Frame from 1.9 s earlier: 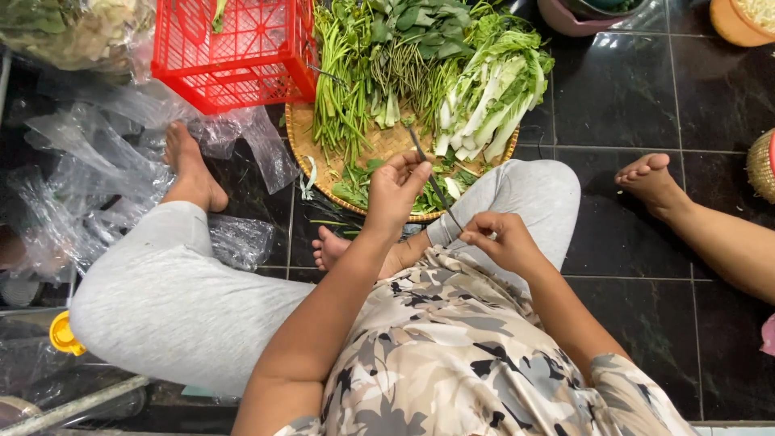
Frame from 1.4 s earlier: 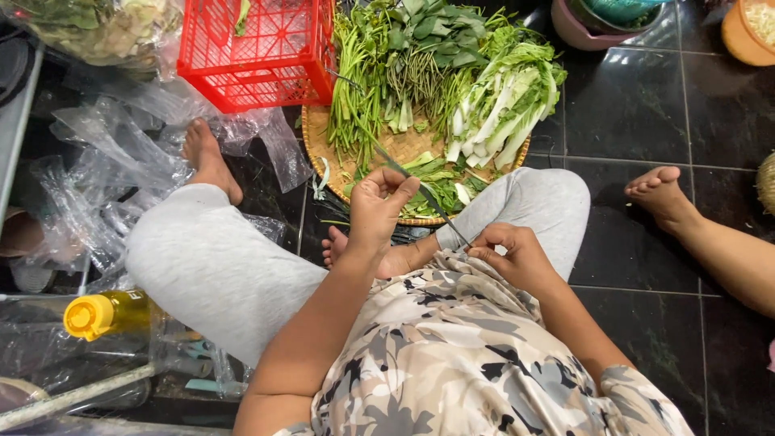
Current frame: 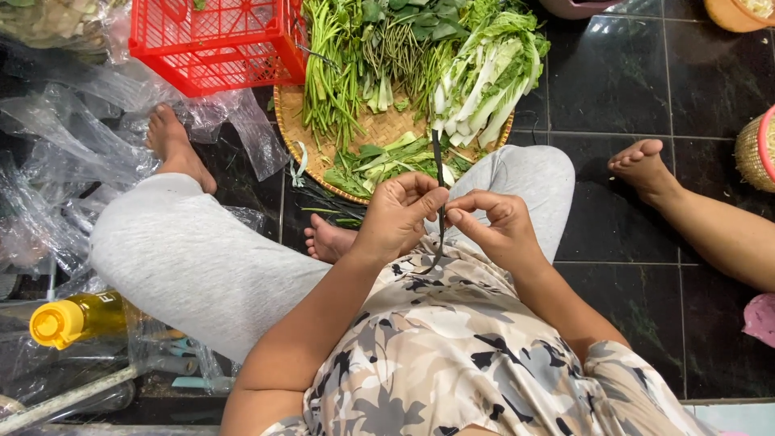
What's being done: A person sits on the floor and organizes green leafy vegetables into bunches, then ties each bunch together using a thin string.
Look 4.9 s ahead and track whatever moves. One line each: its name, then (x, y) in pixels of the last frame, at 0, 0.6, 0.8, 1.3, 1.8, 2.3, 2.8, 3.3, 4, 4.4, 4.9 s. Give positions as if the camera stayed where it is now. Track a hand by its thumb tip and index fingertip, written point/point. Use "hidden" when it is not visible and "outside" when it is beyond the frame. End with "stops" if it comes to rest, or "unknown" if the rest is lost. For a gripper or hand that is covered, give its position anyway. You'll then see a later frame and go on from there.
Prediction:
left hand: (450, 189)/(443, 189) (447, 192)/(443, 191) (444, 191)/(441, 192) (443, 195)/(440, 200) (446, 194)/(445, 193) (443, 198)/(445, 197) (448, 202)/(447, 203) (446, 201)/(443, 203) (446, 202)/(444, 204) (443, 202)/(436, 197) (433, 195)/(432, 194)
right hand: (445, 216)/(440, 211) (445, 217)/(445, 214) (447, 212)/(449, 208) (447, 209)/(444, 209) (453, 192)/(452, 187) (453, 191)/(453, 196) (454, 198)/(452, 197) (450, 198)/(449, 197) (451, 194)/(453, 201) (445, 194)/(446, 196) (439, 197)/(436, 195)

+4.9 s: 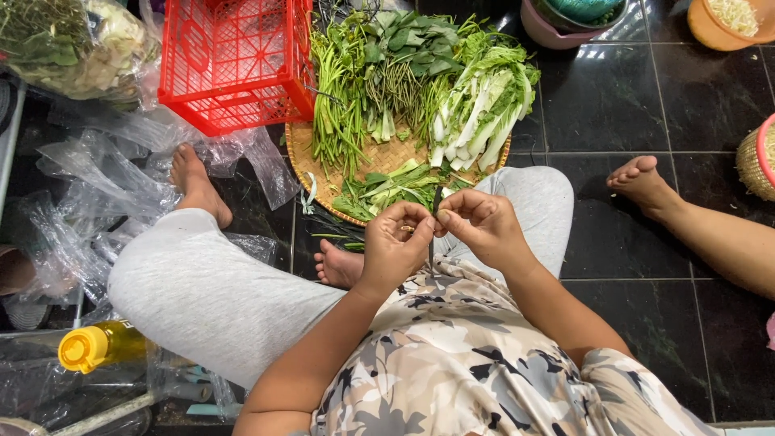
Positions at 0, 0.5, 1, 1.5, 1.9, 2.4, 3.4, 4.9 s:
thin black string: (434, 225) (434, 227) (438, 229) (439, 239) (436, 216) (438, 215) (439, 227) (572, 199)
left hand: (431, 215)/(430, 214) (432, 215)/(431, 213) (433, 216)/(426, 214) (428, 213)/(430, 218) (432, 215)/(427, 207) (433, 219)/(431, 216) (430, 216)/(429, 212) (156, 205)/(184, 209)
right hand: (435, 216)/(433, 214) (437, 215)/(433, 212) (440, 216)/(442, 218) (436, 218)/(435, 224) (437, 216)/(438, 216) (440, 219)/(440, 216) (439, 218)/(442, 222) (620, 154)/(616, 173)

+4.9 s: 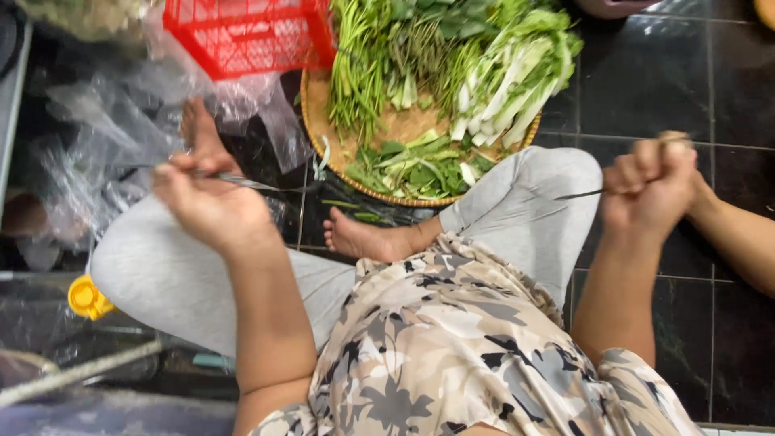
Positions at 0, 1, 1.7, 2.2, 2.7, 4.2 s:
thin black string: (612, 190) (495, 212) (560, 214) hidden hidden hidden
split-off black string strand: (236, 180) hidden hidden (422, 234) stops
bunch of green stems: (454, 70) (454, 70) (454, 70) (454, 70) (468, 57) (507, 3)
left hand: (162, 160)/(192, 167) (467, 213)/(468, 217) (466, 205)/(456, 181) (343, 197)/(330, 173) (334, 218)/(324, 197) (343, 231)/(334, 206)
right hand: (671, 143)/(663, 165) (523, 204)/(526, 201) (646, 186)/(652, 180) (455, 70)/(480, 77) (448, 69)/(467, 72) outside

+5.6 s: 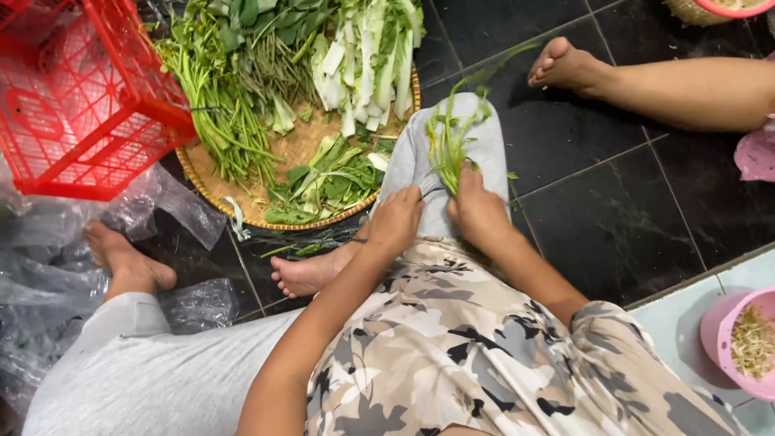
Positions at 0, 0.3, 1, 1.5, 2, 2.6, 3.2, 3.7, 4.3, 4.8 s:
thin black string: (434, 190) (436, 195) (464, 186) (466, 182) (463, 185) (451, 188) (450, 189) (450, 189) (454, 187) (468, 183)
bunch of green stems: (453, 143) (450, 156) (456, 174) (456, 174) (457, 179) (454, 177) (454, 177) (452, 177) (459, 174) (459, 174)
left hand: (423, 204)/(416, 203) (432, 207)/(426, 206) (443, 200)/(449, 198) (451, 197)/(461, 191) (455, 199)/(454, 190) (450, 190)/(446, 185) (448, 189)/(445, 186) (450, 187)/(447, 184) (427, 191)/(424, 190) (471, 201)/(472, 188)
right hand: (454, 201)/(464, 165) (455, 202)/(459, 164) (479, 175)/(492, 180) (477, 172)/(493, 174) (467, 182)/(464, 190) (453, 196)/(455, 186) (456, 194)/(456, 197) (454, 193)/(451, 185) (485, 177)/(486, 182) (469, 185)/(473, 180)

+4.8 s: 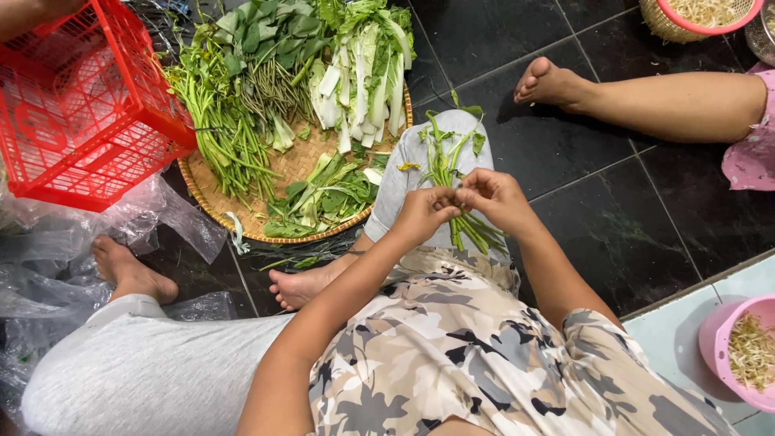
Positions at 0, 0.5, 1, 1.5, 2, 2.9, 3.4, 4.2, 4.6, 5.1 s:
thin black string: (457, 194) (450, 197) (446, 194) (441, 196) (444, 198) (441, 196) (447, 199) (446, 181) (273, 57) hidden
bunch of green stems: (448, 182) (448, 182) (447, 182) (445, 182) (446, 181) (443, 182) (446, 182) (447, 174) (285, 41) (228, 128)
left hand: (460, 211)/(461, 198) (443, 196)/(447, 191) (443, 199)/(447, 197) (445, 200)/(443, 198) (441, 198)/(442, 194) (442, 195)/(443, 195) (439, 194)/(442, 194) (196, 276)/(162, 238) (48, 358)/(48, 339) (28, 396)/(40, 376)
right hand: (456, 194)/(460, 190) (465, 210)/(465, 204) (453, 193)/(452, 193) (454, 201)/(450, 199) (452, 203)/(455, 202) (452, 198)/(454, 200) (458, 201)/(459, 202) (453, 210)/(453, 195) (276, 108)/(290, 81) (233, 180)/(234, 158)

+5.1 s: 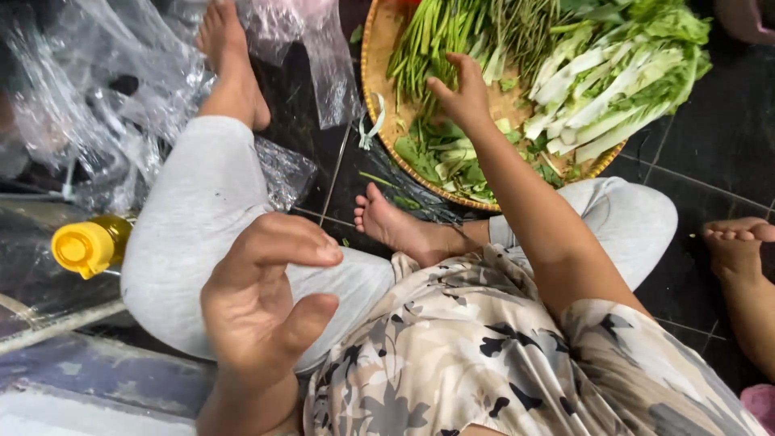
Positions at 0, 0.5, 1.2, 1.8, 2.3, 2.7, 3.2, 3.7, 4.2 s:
thin black string: hidden (407, 197) (412, 179) (566, 235) (562, 262) stops
left hand: (330, 293)/(324, 259) (329, 310)/(326, 275) (386, 254)/(383, 233) (564, 245)/(549, 249) (554, 274)/(555, 233) (450, 244)/(441, 186) (449, 250)/(446, 198) (449, 250)/(444, 197) (432, 261)/(429, 198)
right hand: (429, 79)/(446, 57) (406, 194)/(409, 192) (423, 190)/(427, 192) (627, 263)/(625, 270) (676, 273)/(698, 266) (589, 113)/(602, 102) (554, 87)/(566, 71) (556, 94)/(549, 64) (537, 55)/(592, 47)

